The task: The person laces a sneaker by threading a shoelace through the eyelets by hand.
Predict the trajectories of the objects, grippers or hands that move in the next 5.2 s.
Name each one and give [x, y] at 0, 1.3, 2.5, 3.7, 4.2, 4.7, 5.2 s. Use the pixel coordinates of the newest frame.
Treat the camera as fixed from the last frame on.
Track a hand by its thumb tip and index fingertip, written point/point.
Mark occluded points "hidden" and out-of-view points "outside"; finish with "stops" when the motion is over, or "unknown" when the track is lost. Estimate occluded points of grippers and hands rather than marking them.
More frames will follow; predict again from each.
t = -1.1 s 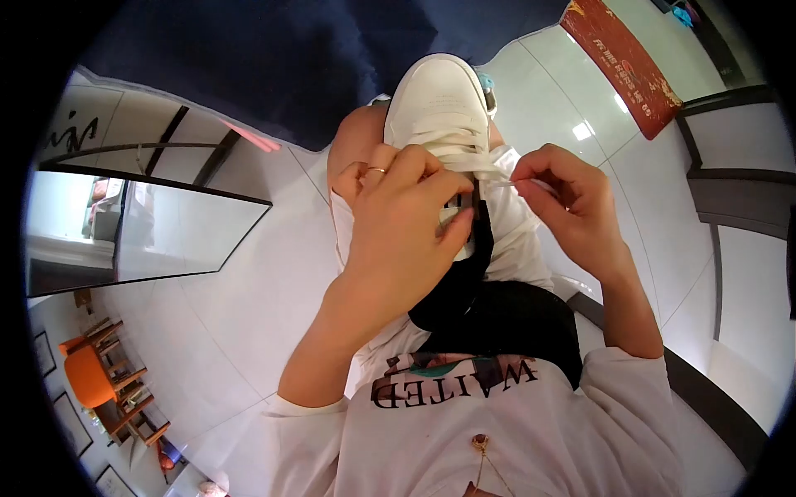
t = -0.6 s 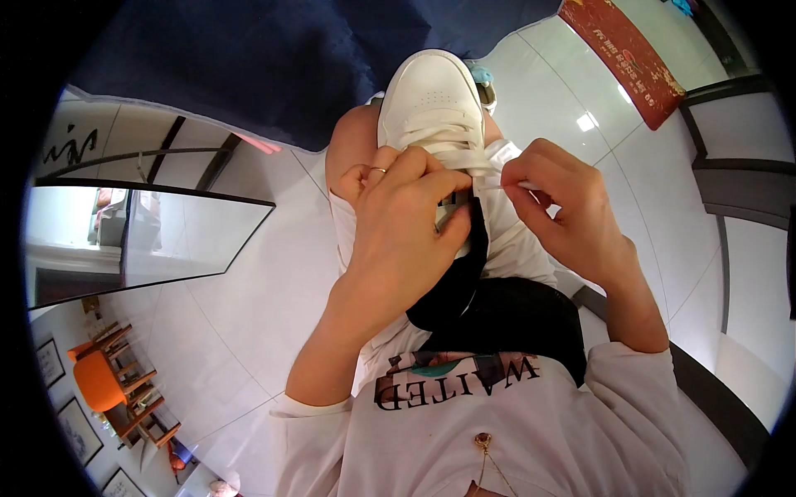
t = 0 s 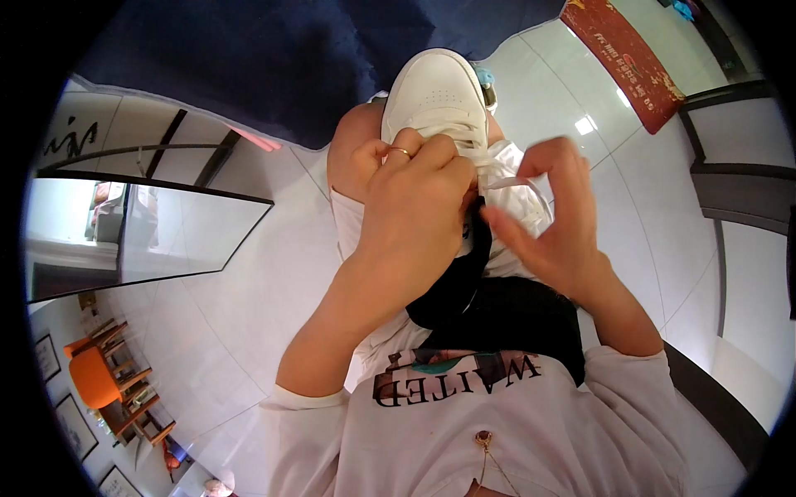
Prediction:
white sneaker with black lining: [445, 171] [439, 188] [437, 182] [412, 202] [414, 194] [414, 197] [421, 181]
white shoelace: [488, 181] [439, 199] [447, 182] [351, 179] [334, 189] [337, 220] [357, 198]
left hand: [463, 194]/[465, 189] [194, 309]/[184, 301] [426, 219]/[412, 213] [107, 208]/[125, 226] [86, 271]/[89, 277] [192, 205]/[210, 193] [274, 193]/[279, 190]
right hand: [494, 202]/[511, 182] [493, 212]/[505, 208] [483, 194]/[487, 150] [464, 132]/[460, 125] [451, 235]/[439, 213] [444, 230]/[438, 211] [462, 219]/[449, 200]

